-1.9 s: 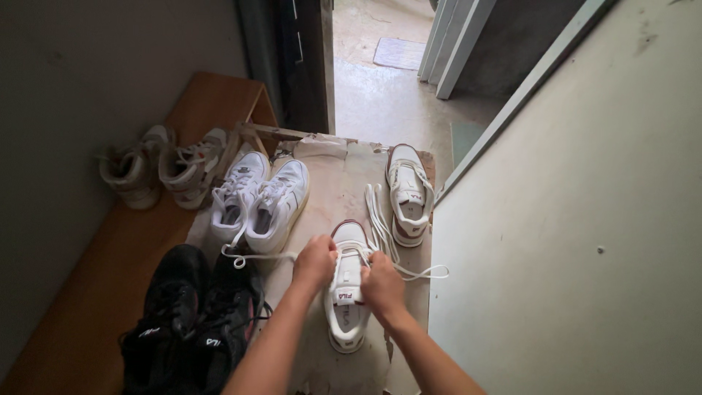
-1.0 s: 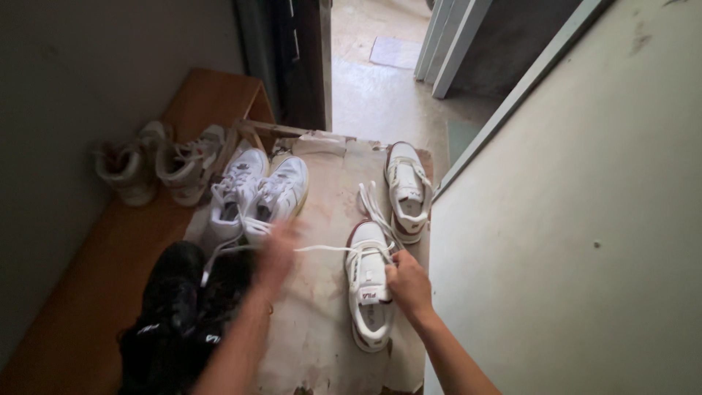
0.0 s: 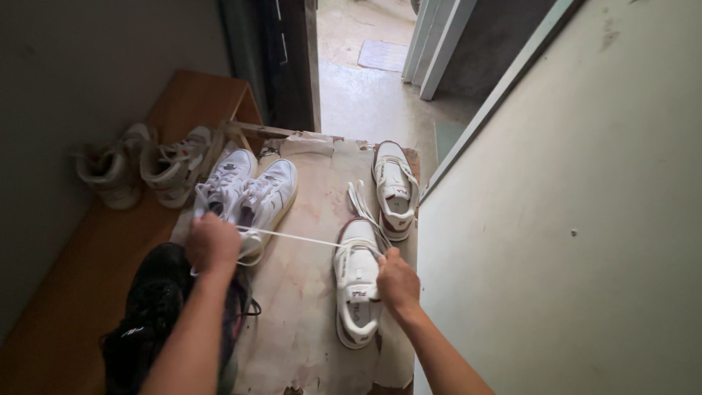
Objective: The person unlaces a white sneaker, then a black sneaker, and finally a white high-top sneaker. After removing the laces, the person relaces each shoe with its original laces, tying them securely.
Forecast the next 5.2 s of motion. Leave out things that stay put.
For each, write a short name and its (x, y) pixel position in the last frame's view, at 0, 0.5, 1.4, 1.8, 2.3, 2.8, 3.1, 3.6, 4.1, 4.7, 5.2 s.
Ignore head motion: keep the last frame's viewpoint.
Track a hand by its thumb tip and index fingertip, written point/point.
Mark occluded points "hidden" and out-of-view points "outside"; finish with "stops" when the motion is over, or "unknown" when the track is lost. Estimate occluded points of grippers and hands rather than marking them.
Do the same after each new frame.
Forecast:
white Fila sneaker with maroon trim: (358, 283) (356, 284) (356, 280) (358, 278) (345, 258) (335, 186) (314, 156) stops
white shoelace: (263, 233) (269, 259) (279, 275) (283, 258) (267, 258) (286, 257) (314, 213) (343, 185) (255, 138) (336, 212) (276, 229)
left hand: (227, 221)/(221, 223) (318, 228)/(316, 229) (337, 246)/(330, 247) (326, 223)/(322, 225) (310, 230)/(309, 236) (305, 231)/(305, 235) (317, 189)/(315, 187) (324, 103)/(329, 96) (149, 63)/(149, 59) (298, 203)/(306, 202) (231, 185)/(239, 180)
right hand: (381, 257)/(387, 260) (341, 259)/(352, 250) (336, 299)/(346, 258) (339, 304)/(351, 253) (355, 278)/(363, 250) (344, 197)/(351, 175) (318, 212)/(297, 205) (362, 240)/(373, 224) (359, 184)/(361, 189) (403, 202)/(402, 205) (283, 265)/(297, 236)

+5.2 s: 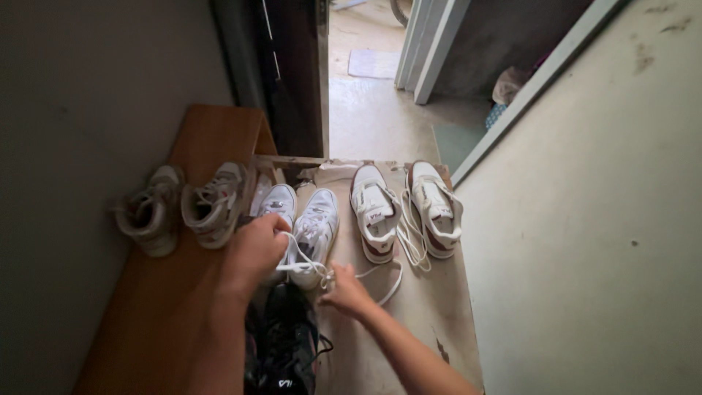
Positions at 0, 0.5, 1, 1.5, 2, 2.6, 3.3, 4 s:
white Fila sneaker with maroon trim: (373, 212) (373, 212) (368, 204) (382, 199) (376, 211) stops
white shoelace: (318, 271) (338, 239) (331, 198) (352, 203) (344, 221) stops
black Fila sneaker: (287, 346) (287, 346) (287, 346) (287, 346) (275, 360) (391, 362) (426, 370) (427, 374)
black Fila sneaker: (250, 351) (250, 351) (250, 351) (250, 351) (214, 378) outside stops
black shoelace: (291, 341) (291, 341) (291, 341) (291, 341) (291, 341) (387, 340) (433, 345) (433, 358)
left hand: (281, 239)/(285, 231) (350, 246)/(346, 219) (340, 194)/(337, 196) (348, 210)/(335, 190) (214, 359)/(209, 364) (379, 385)/(362, 359) (393, 371)/(387, 351) (392, 366)/(388, 351)
right hand: (325, 304)/(333, 271) (344, 227)/(337, 217) (377, 233)/(373, 220) (379, 241)/(381, 230) (305, 389)/(309, 341) (412, 372)/(413, 338) (456, 331)/(451, 329) (430, 349)/(435, 350)

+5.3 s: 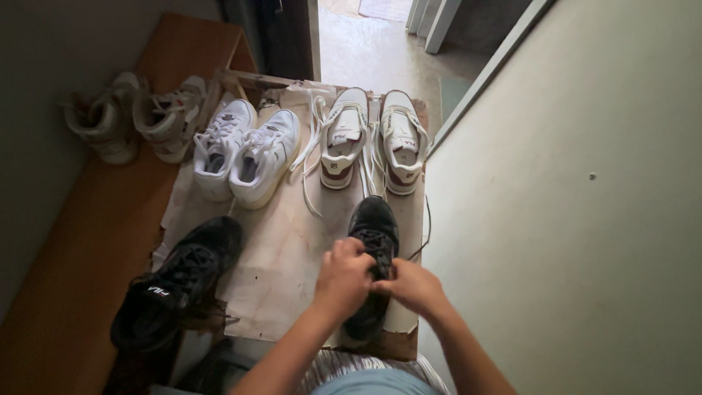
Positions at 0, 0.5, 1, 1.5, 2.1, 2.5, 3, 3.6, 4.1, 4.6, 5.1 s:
black shoelace: (377, 250) (355, 250) (347, 254) (355, 247) (357, 242) (354, 242) (376, 246) (367, 250) (364, 253) (376, 246) (365, 239)
left hand: (368, 274)/(368, 266) (328, 258)/(329, 245) (295, 242)/(291, 246) (358, 258)/(362, 250) (353, 259)/(351, 256) (351, 262)/(348, 258) (348, 270)/(339, 266) (348, 269)/(338, 266) (345, 267)/(336, 266) (340, 267)/(332, 265) (362, 257)/(367, 255)
right hand: (376, 285)/(393, 279) (375, 280)/(391, 275) (373, 281)/(394, 280) (380, 272)/(392, 266) (383, 268)/(394, 258) (354, 267)/(356, 260) (388, 246)/(382, 246) (353, 273)/(361, 265) (353, 266)/(362, 269) (416, 224)/(414, 217) (390, 269)/(394, 250)

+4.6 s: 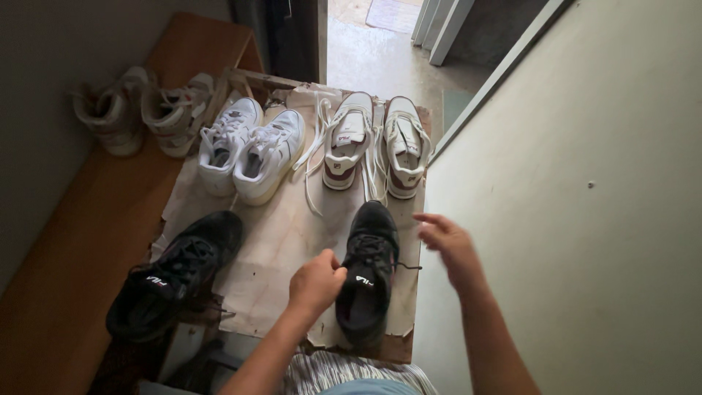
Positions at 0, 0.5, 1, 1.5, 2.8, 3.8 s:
black shoelace: (380, 248) (369, 240) (374, 239) (370, 243) (352, 245) (355, 241)
left hand: (343, 268)/(335, 265) (365, 259)/(370, 257) (385, 268)/(384, 263) (366, 264)/(370, 248) (322, 238)/(320, 241) (327, 233)/(323, 230)
right hand: (420, 228)/(418, 222) (392, 273)/(397, 254) (389, 275)/(392, 255) stops

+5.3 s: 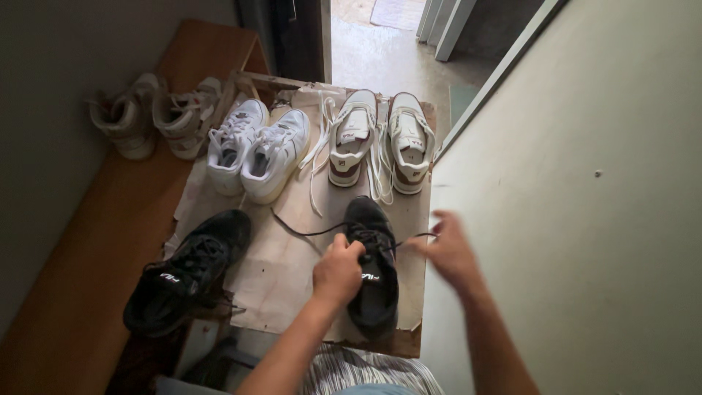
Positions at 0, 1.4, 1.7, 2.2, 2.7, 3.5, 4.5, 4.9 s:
black shoelace: (380, 241) (347, 241) (365, 241) (384, 234) (397, 237) (410, 241) (378, 241) (335, 243)
left hand: (354, 259)/(359, 251) (334, 247)/(314, 238) (358, 265)/(346, 247) (341, 261)/(341, 248) (336, 266)/(338, 249) (349, 270)/(346, 250) (369, 264)/(366, 255) (287, 236)/(287, 237)
right hand: (412, 242)/(438, 216) (381, 258)/(395, 231) (366, 258)/(365, 249) (413, 229)/(412, 229) (423, 230)/(417, 235) (433, 215)/(430, 211) (382, 271)/(387, 278) (386, 271)/(387, 278)

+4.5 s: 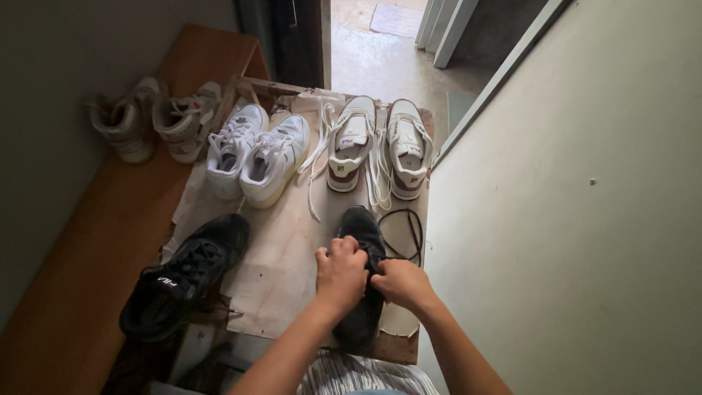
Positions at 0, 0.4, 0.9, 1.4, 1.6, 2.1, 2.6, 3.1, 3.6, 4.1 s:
black shoelace: (375, 249) (333, 251) (359, 249) (342, 253) (358, 253) (376, 245) (377, 250) (385, 249) (379, 251) (387, 248)
left hand: (366, 273)/(364, 263) (284, 244)/(285, 245) (364, 266)/(362, 263) (321, 247)/(307, 233) (351, 266)/(339, 250) (333, 259)/(335, 249) (348, 265)/(344, 253) (343, 263)/(344, 252) (345, 265)/(342, 245) (342, 264)/(337, 244)
right hand: (379, 279)/(384, 286) (383, 279)/(384, 287) (378, 279)/(383, 286) (373, 280)/(384, 285) (367, 267)/(370, 251) (388, 240)/(391, 242) (360, 261)/(360, 250) (394, 244)/(401, 246) (381, 256)/(375, 246) (397, 248)/(404, 250)

